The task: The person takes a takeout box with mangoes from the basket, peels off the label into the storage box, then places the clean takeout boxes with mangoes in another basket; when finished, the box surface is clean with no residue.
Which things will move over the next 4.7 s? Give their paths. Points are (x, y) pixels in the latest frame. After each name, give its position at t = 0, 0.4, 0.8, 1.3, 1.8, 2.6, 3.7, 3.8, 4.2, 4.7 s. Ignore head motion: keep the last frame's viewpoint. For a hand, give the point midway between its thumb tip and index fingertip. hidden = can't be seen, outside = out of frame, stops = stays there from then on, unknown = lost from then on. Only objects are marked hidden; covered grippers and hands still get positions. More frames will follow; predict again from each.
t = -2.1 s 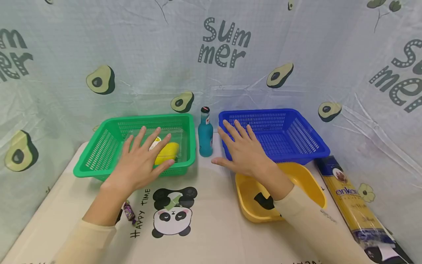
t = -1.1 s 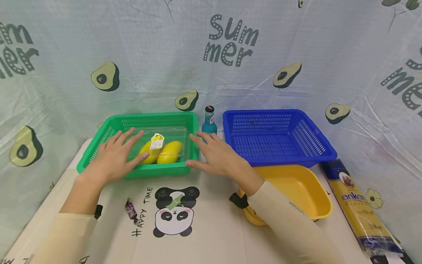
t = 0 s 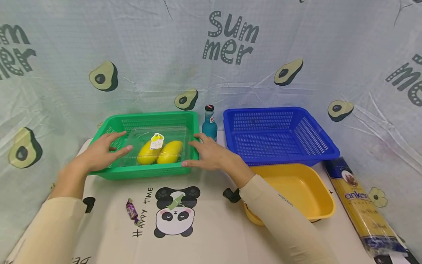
clear takeout box with mangoes: (156, 147) (156, 147) (156, 146) (155, 144) (149, 141) (136, 128) (157, 146) (163, 149) (179, 161) (194, 173)
white and yellow label sticker: (157, 142) (157, 142) (158, 141) (159, 138) (152, 135) (141, 122) (160, 140) (165, 143) (179, 149) (194, 163)
left hand: (126, 140) (126, 143) (129, 142) (128, 136) (119, 131) (99, 117) (114, 134) (119, 137) (134, 146) (148, 168)

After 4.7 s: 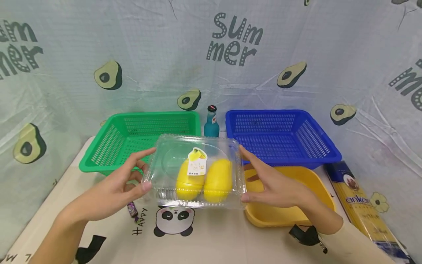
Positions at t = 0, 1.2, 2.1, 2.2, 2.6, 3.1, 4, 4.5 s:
clear takeout box with mangoes: (196, 172) (201, 205) (201, 210) stops
white and yellow label sticker: (196, 162) (201, 195) (202, 202) stops
left hand: (150, 166) (161, 207) (166, 212) (166, 212) (170, 216) stops
right hand: (236, 171) (239, 197) (236, 203) (236, 204) (235, 198) (221, 201) (200, 212) (202, 211)

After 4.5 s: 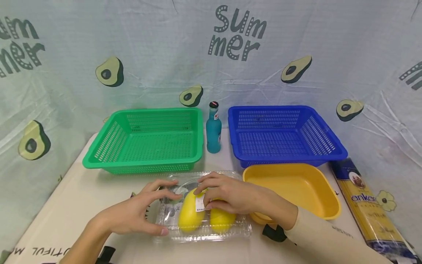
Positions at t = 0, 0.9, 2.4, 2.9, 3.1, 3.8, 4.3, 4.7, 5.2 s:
white and yellow label sticker: (201, 199) (200, 195) (211, 181) (232, 176) (241, 176) (267, 181) (278, 183) (284, 191) (280, 199)
right hand: (203, 208) (204, 197) (221, 181) (239, 178) (247, 178) (269, 183) (276, 184) (282, 189) (287, 191)

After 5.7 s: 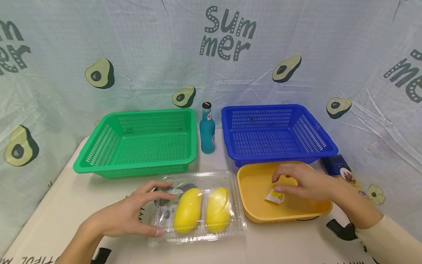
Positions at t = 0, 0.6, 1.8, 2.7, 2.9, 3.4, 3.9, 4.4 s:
clear takeout box with mangoes: (198, 207) (198, 207) (199, 205) (197, 205) (198, 204) (205, 195) (219, 181) (234, 158)
left hand: (167, 214) (167, 215) (165, 212) (163, 216) (163, 216) (168, 213) (185, 201) (200, 173)
right hand: (270, 187) (254, 188) (230, 197) (228, 204) (230, 203) (240, 199) (255, 183) (272, 164)

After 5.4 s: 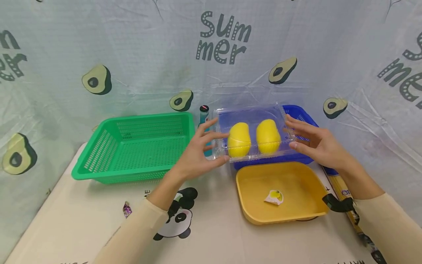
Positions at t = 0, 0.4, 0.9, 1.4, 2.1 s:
clear takeout box with mangoes: (253, 133) (258, 130) (261, 132) (261, 137) (262, 141)
left hand: (226, 147) (234, 138) (239, 139) (241, 142) (241, 149)

